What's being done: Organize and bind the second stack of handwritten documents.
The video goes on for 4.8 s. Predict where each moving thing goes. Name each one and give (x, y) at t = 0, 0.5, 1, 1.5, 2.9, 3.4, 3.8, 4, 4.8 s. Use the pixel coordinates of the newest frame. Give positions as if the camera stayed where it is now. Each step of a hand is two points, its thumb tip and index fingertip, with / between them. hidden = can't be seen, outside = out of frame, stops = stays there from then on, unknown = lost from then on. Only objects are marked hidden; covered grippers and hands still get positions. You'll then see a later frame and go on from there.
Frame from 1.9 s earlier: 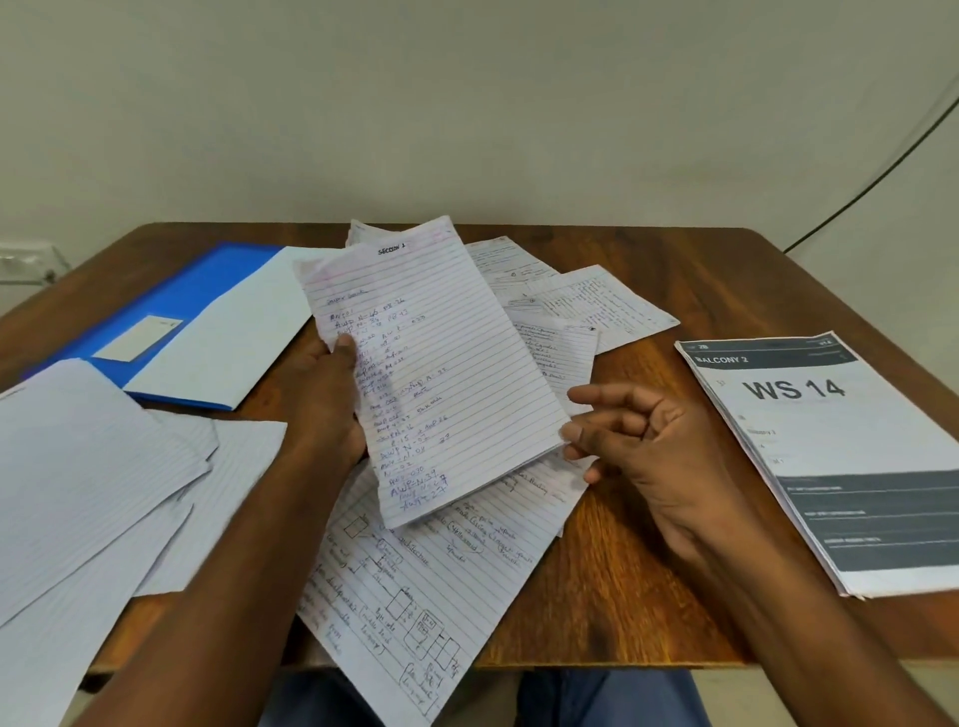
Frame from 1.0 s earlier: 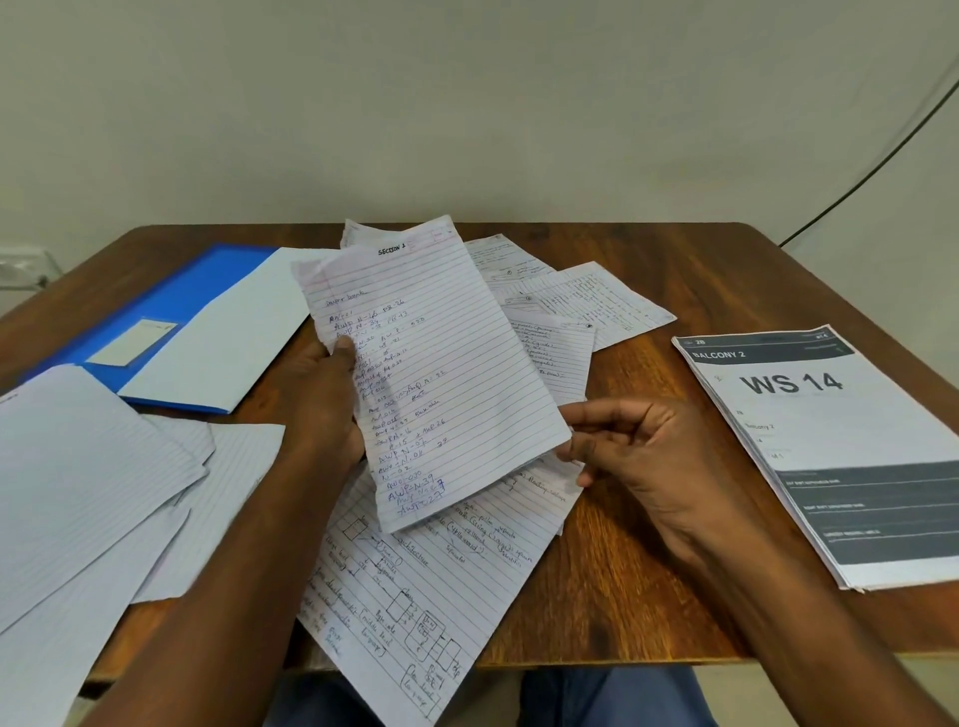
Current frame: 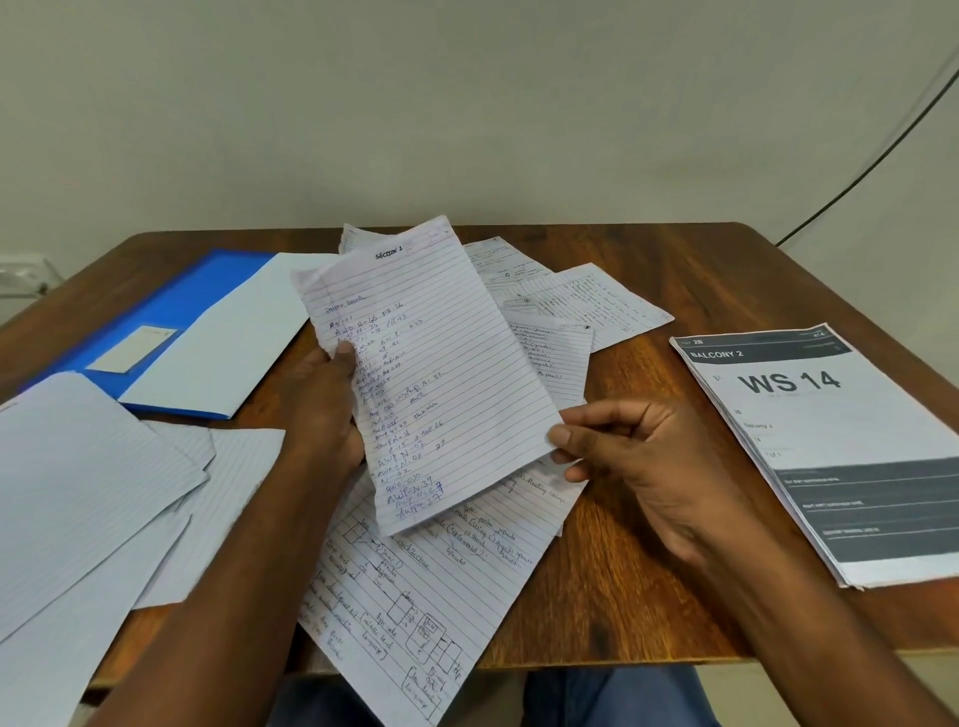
lined sheets with blue handwritten list: (432, 375) (429, 374) (452, 390) (486, 420) (496, 426) (498, 432) (504, 440) (508, 444) (485, 474)
left hand: (355, 350)/(367, 328) (351, 345)/(362, 328) (371, 337)/(386, 325) (414, 357)/(434, 352) (425, 365)/(444, 353) (426, 360)/(425, 314) (426, 362)/(435, 324) (425, 359)/(427, 346) (431, 363)/(438, 363)
right hand: (560, 443)/(560, 425) (566, 445)/(565, 407) (552, 388)/(552, 352) (551, 283)/(566, 251) (540, 312)/(542, 276) (538, 311)/(540, 291) (533, 308)/(535, 291) (534, 313)/(535, 295) (555, 337)/(553, 319)

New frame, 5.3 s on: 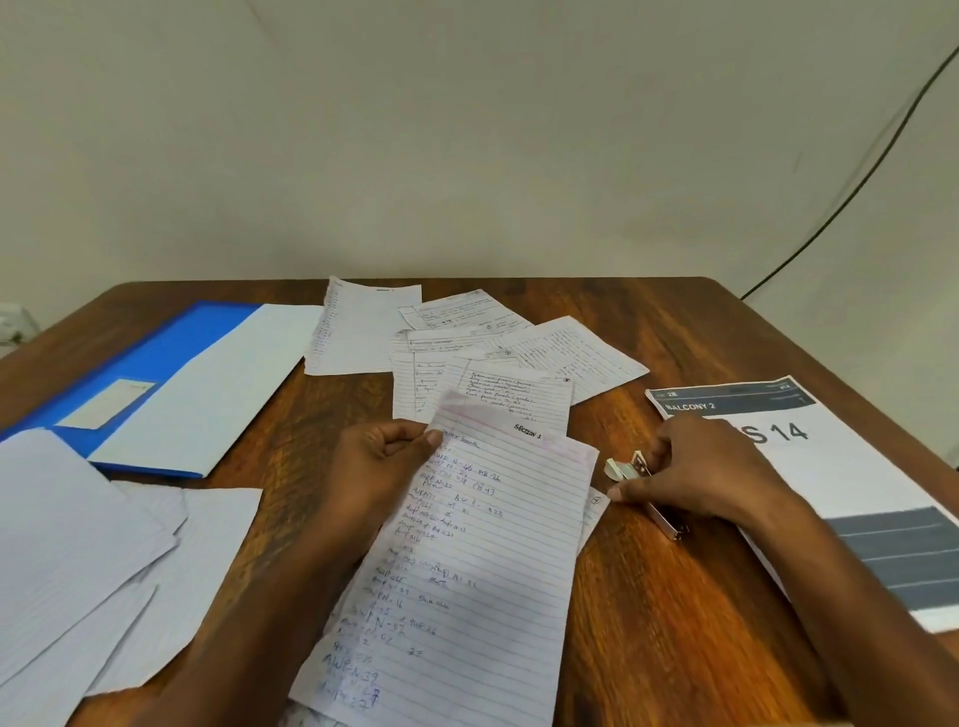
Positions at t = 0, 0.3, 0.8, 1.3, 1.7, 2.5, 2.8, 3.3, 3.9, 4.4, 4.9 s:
lined sheets with blue handwritten list: (465, 558) (448, 565) (449, 552) (452, 554) (455, 556) (455, 555) (454, 553) (450, 546) (453, 535) (534, 456) (665, 434)
small metal stapler: (647, 496) (636, 446) (548, 420) (540, 430) (537, 433) (533, 434) (529, 430) (543, 415) (553, 425) hidden hidden
left hand: (436, 436)/(444, 437) (459, 425)/(460, 436) (476, 438)/(478, 440) (480, 448)/(480, 449) (483, 450)/(481, 451) (483, 448)/(477, 451) (476, 447)/(472, 452) (474, 445)/(470, 451) (471, 420)/(470, 428) (447, 348)/(456, 349) (584, 423)/(581, 419)
right hand: (604, 489)/(649, 474) (605, 433)/(626, 424) (541, 425)/(523, 410) (534, 434)/(518, 416) (533, 438)/(518, 425) (518, 436)/(515, 423) (521, 430)/(512, 425) (525, 416)/(544, 411) (576, 417)/(598, 402) (611, 469)/(602, 462) (749, 423)/(733, 416)

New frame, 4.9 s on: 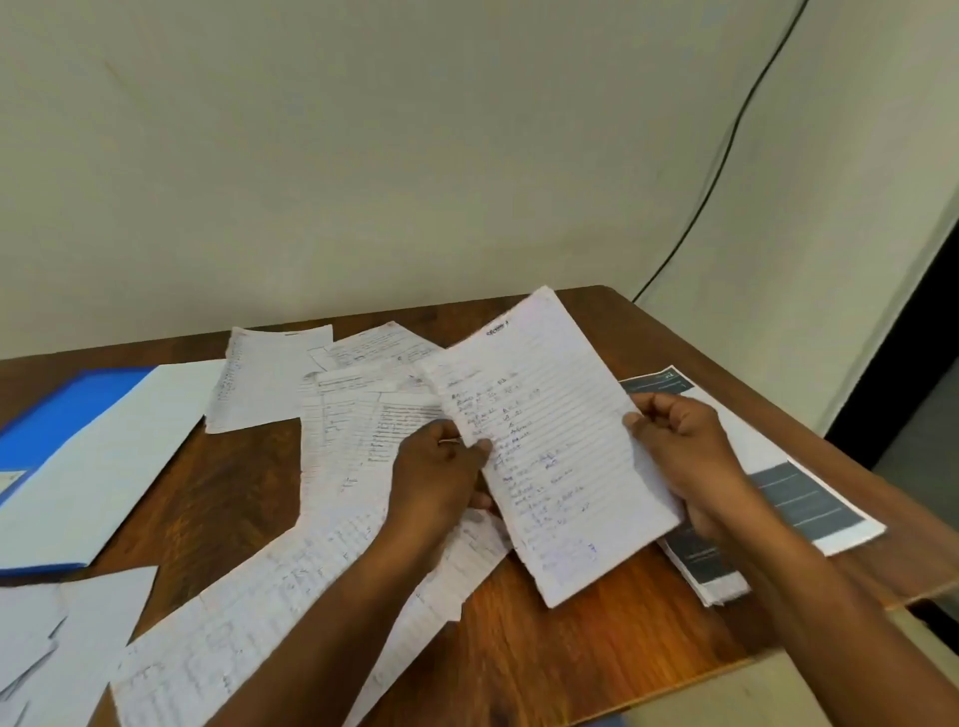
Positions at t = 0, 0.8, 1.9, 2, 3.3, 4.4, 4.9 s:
lined sheets with blue handwritten list: (551, 438) (688, 458) (675, 458) (676, 458) (650, 442) stops
small metal stapler: hidden (460, 447) (460, 447) (460, 447) (453, 446) (505, 420) (491, 422)
left hand: (484, 439)/(482, 436) (633, 447)/(590, 407) (620, 453)/(598, 427) (619, 456)/(593, 428) (337, 528)/(290, 519) (388, 474)/(340, 439) (381, 475)/(338, 449)
right hand: (626, 415)/(611, 412) (738, 437)/(737, 422) (721, 448)/(728, 426) (721, 449)/(725, 427) (446, 463)/(463, 427) (490, 430)/(521, 418) (456, 429)/(489, 401)

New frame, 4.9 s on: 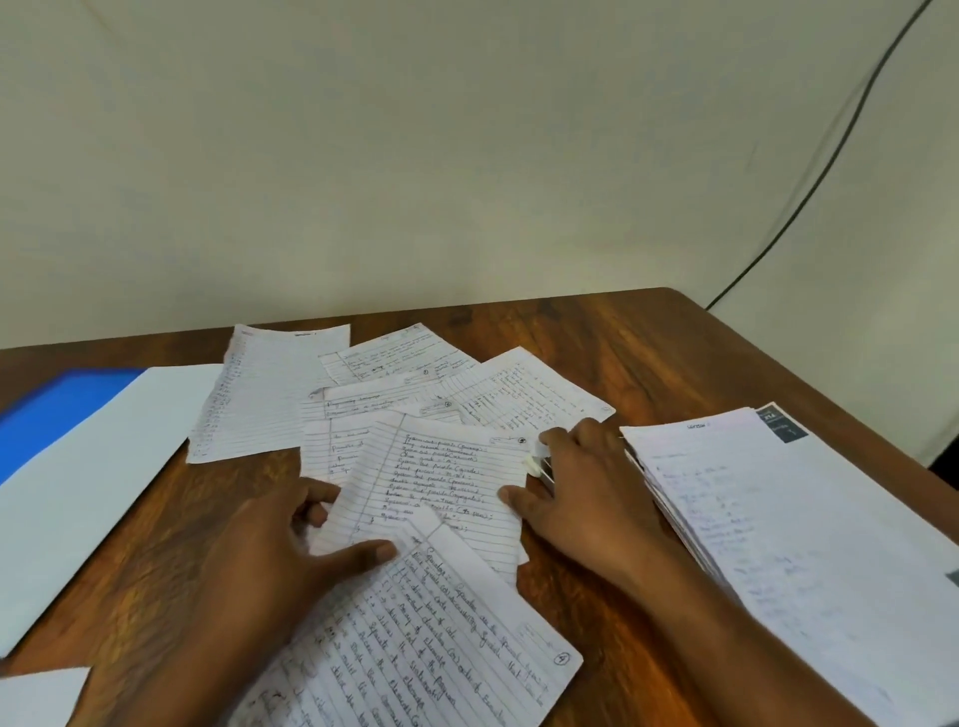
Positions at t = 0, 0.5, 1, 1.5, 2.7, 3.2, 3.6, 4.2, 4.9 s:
handwritten page with folded corner: (375, 399) (375, 399) (375, 399) (375, 399) (372, 392) (336, 377) (280, 342) (142, 193) (401, 483)
left hand: (398, 550)/(346, 501) (402, 536)/(352, 504) (393, 523)/(347, 470) (357, 460)/(313, 436) (326, 415)/(307, 407) (262, 381)/(254, 380) (160, 308)/(156, 321) outside (285, 385)/(279, 388)
right hand: (499, 483)/(541, 441) (503, 476)/(535, 431) (501, 479)/(531, 429) (499, 478)/(528, 428) (505, 481)/(527, 428) (499, 478)/(525, 423) (500, 478)/(525, 424) stops

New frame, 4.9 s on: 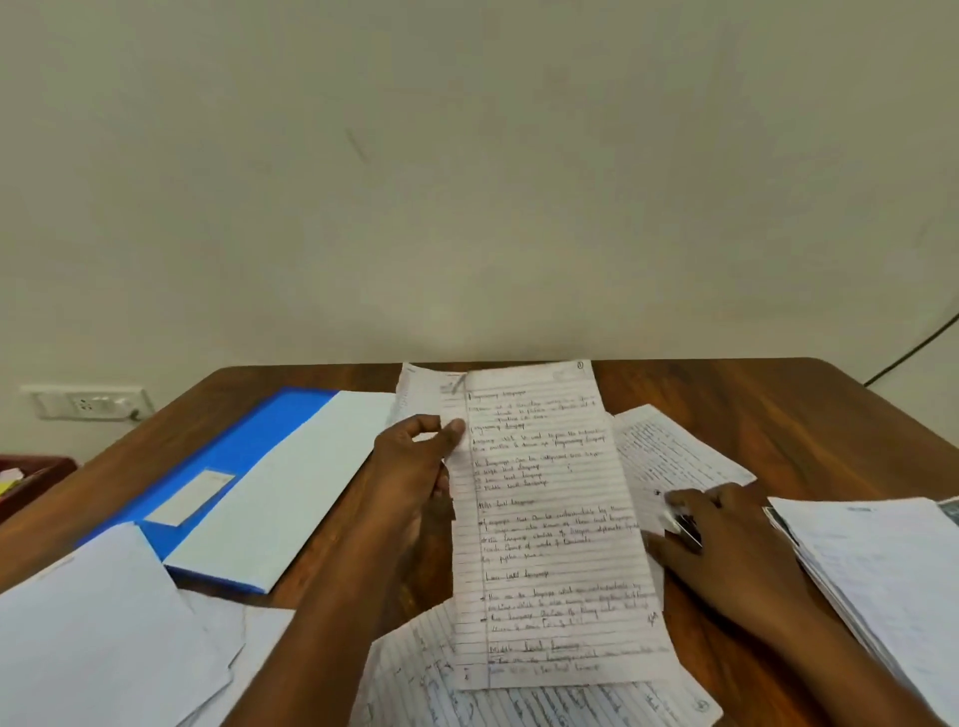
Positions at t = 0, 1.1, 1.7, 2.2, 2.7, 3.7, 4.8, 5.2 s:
handwritten page with folded corner: (542, 517) (562, 549) (549, 565) (525, 545) (526, 539) (525, 537) (513, 518) (499, 514)
handwritten page numbered two: (546, 392) (546, 392) (546, 392) (546, 392) (532, 378) (531, 320) (600, 356) (605, 490)
left hand: (460, 418)/(453, 421) (495, 472)/(485, 465) (486, 474)/(478, 456) (456, 458)/(450, 448) (450, 456)/(443, 443) (448, 454)/(439, 441) (438, 450)/(433, 434) (428, 451)/(426, 435)
right hand: (641, 525)/(665, 486) (625, 526)/(631, 490) (601, 518)/(614, 494) (580, 410)/(594, 399) (574, 417)/(590, 408) (612, 303)/(613, 300) (696, 332)/(691, 329) (648, 474)/(640, 476)

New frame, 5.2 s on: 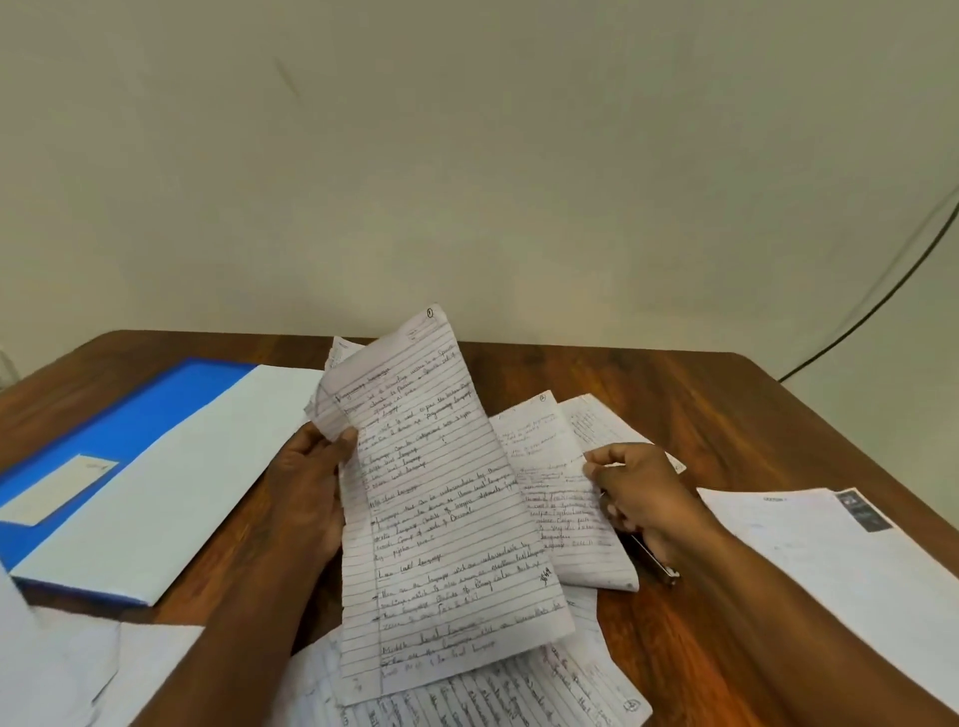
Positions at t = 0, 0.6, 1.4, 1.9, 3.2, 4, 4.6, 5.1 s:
handwritten page with folded corner: (435, 507) (434, 513) (430, 512) (436, 518) (455, 547) (461, 552) (465, 535) (452, 526)
handwritten page numbered two: (554, 492) (547, 450) (561, 458) (560, 532) (474, 549) (483, 555) (492, 540) (474, 531)
left hand: (359, 439)/(357, 420) (371, 440)/(371, 421) (367, 432)/(365, 413) (371, 437)/(373, 415) (391, 432)/(385, 420) (402, 438)/(395, 418) (403, 447)/(403, 432) (395, 442)/(395, 426)
right hand: (588, 467)/(581, 469) (584, 449)/(581, 445) (598, 427)/(583, 420) (584, 490)/(581, 480) (539, 492)/(524, 483) (547, 488)/(546, 448) (560, 472)/(562, 440) (657, 465)/(686, 465)

